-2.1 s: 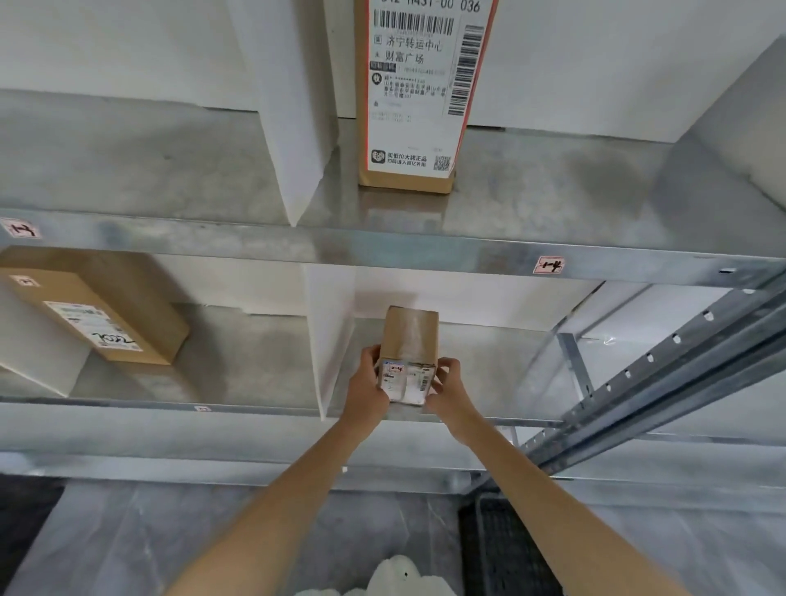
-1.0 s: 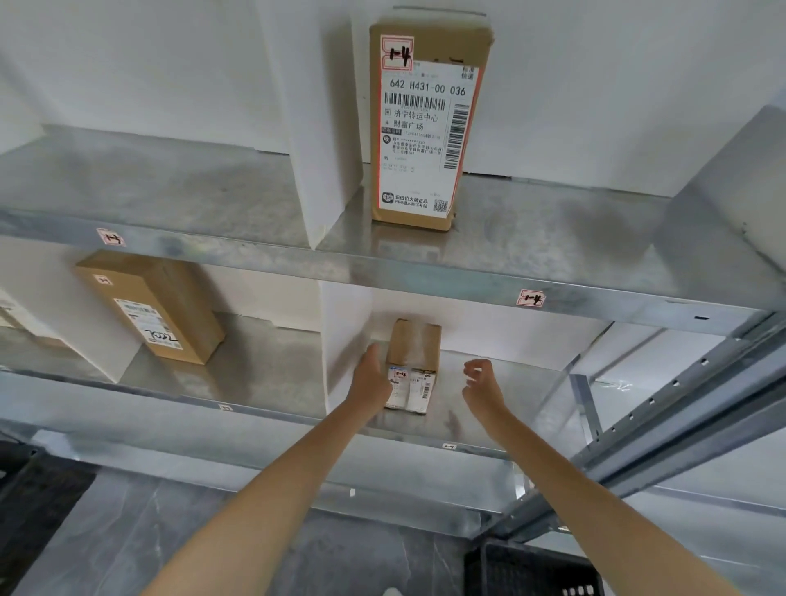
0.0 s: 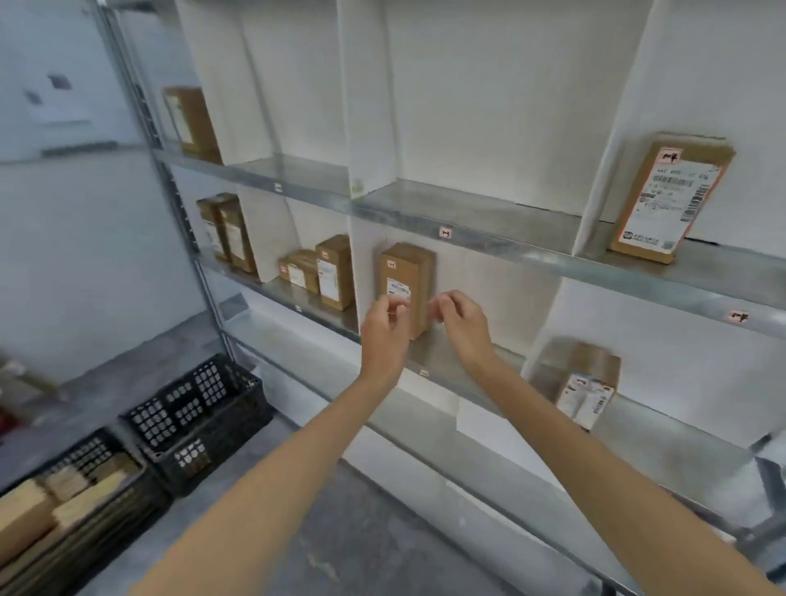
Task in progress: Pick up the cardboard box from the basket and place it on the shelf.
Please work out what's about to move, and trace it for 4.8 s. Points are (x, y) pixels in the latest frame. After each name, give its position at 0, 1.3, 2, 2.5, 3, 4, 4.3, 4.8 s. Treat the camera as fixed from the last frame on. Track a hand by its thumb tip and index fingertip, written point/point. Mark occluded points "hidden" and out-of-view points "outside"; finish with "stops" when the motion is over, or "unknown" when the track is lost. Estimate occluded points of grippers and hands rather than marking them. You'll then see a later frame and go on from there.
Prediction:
small cardboard box with blue-cornered white label: hidden hidden (180, 439) (180, 439) (187, 446) (75, 218) (56, 152) (68, 119)
left hand: (402, 304)/(411, 303) (52, 303)/(62, 304) (64, 314)/(70, 311) (116, 369)/(120, 367) (174, 452)/(173, 459) (63, 234)/(56, 235) (42, 167)/(33, 170) (82, 148)/(66, 142)
right hand: (442, 301)/(427, 308) (127, 288)/(117, 300) (112, 290)/(107, 296) (153, 361)/(151, 366) (199, 438)/(200, 444) (104, 226)/(103, 222) (91, 161)/(86, 152) (83, 135)/(101, 120)

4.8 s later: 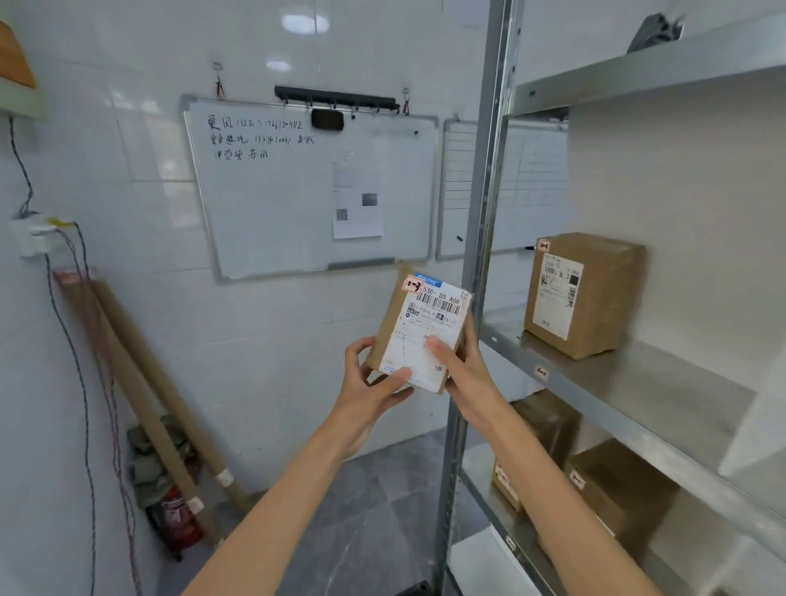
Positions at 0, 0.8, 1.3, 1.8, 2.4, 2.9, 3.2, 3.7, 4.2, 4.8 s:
small cardboard box with blue-cornered white label: (420, 329) (626, 470) hidden hidden hidden hidden hidden hidden hidden hidden
left hand: (413, 371)/(385, 342) (547, 458)/(555, 465) outside unknown
right hand: (423, 342)/(450, 303) (628, 489)/(725, 434) unknown

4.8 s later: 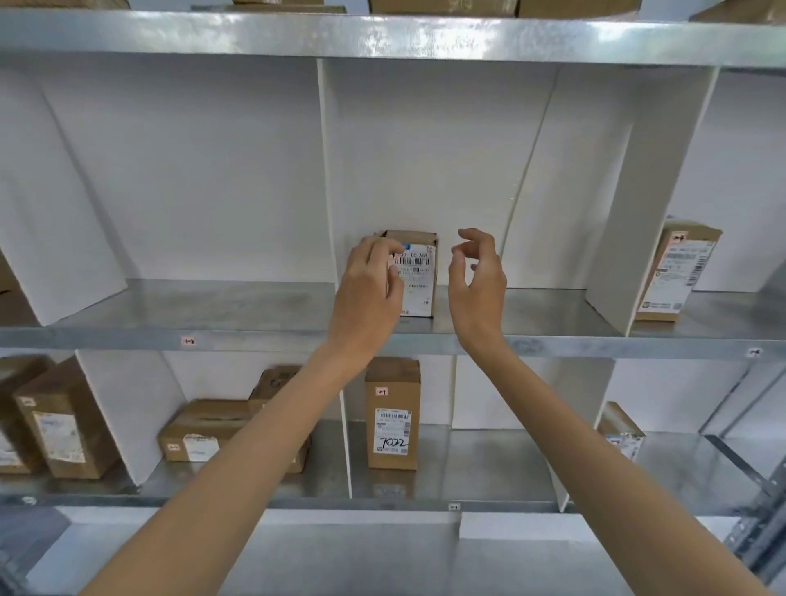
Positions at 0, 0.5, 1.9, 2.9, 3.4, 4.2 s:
left hand: (391, 264)/(400, 250) (307, 364)/(319, 345) unknown
right hand: (461, 253)/(459, 233) (425, 343)/(415, 327) outside outside outside outside

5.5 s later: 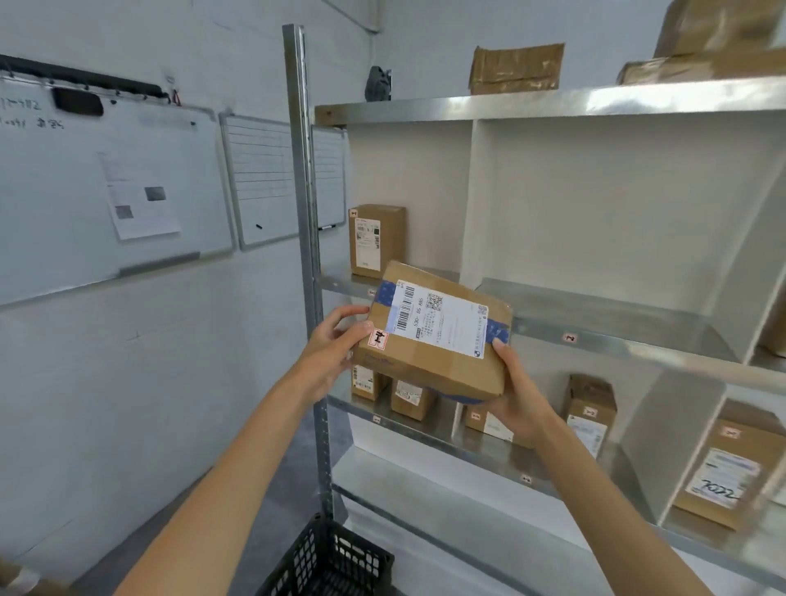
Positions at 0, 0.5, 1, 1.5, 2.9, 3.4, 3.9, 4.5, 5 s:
cardboard box with blue tape and leaf print: (434, 332) (627, 327) outside outside outside outside outside outside outside
left hand: (373, 324)/(372, 308) (632, 348)/(551, 304) outside/(744, 297) outside outside outside outside outside outside
right hand: (490, 340)/(474, 334) (668, 362)/(672, 344) outside outside outside unknown

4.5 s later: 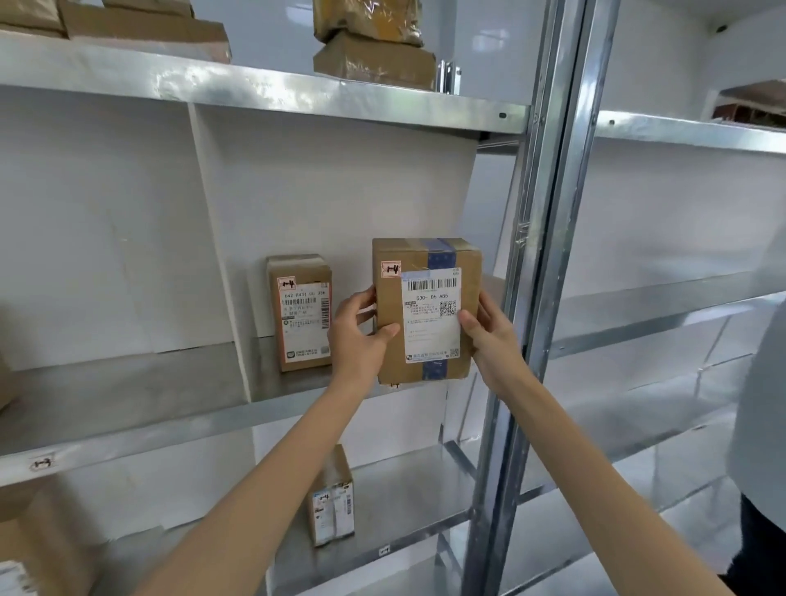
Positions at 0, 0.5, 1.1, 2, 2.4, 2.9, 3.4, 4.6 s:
cardboard box with blue tape and leaf print: (426, 311) (422, 302) (418, 294) (429, 293) (429, 293) hidden hidden hidden
left hand: (397, 326)/(379, 291) (401, 317)/(384, 290) (397, 310)/(384, 286) (390, 275)/(388, 254) (194, 293)/(200, 270) unknown
right hand: (459, 315)/(463, 286) (445, 302)/(444, 282) (441, 295)/(439, 274) (442, 271)/(436, 249) (279, 289)/(254, 284) unknown

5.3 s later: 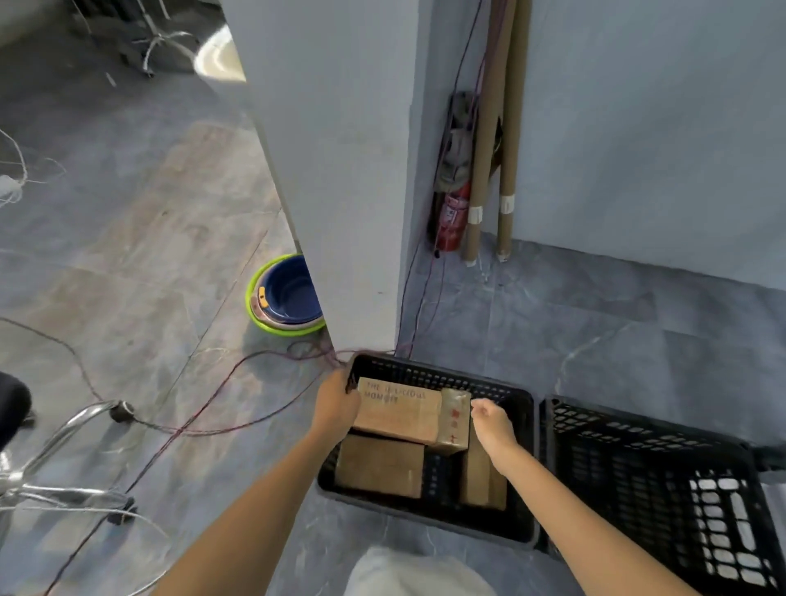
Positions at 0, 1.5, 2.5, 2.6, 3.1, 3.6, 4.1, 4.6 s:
large cardboard box printed 'The Delicious Moment': (395, 412) outside hidden hidden hidden hidden hidden hidden

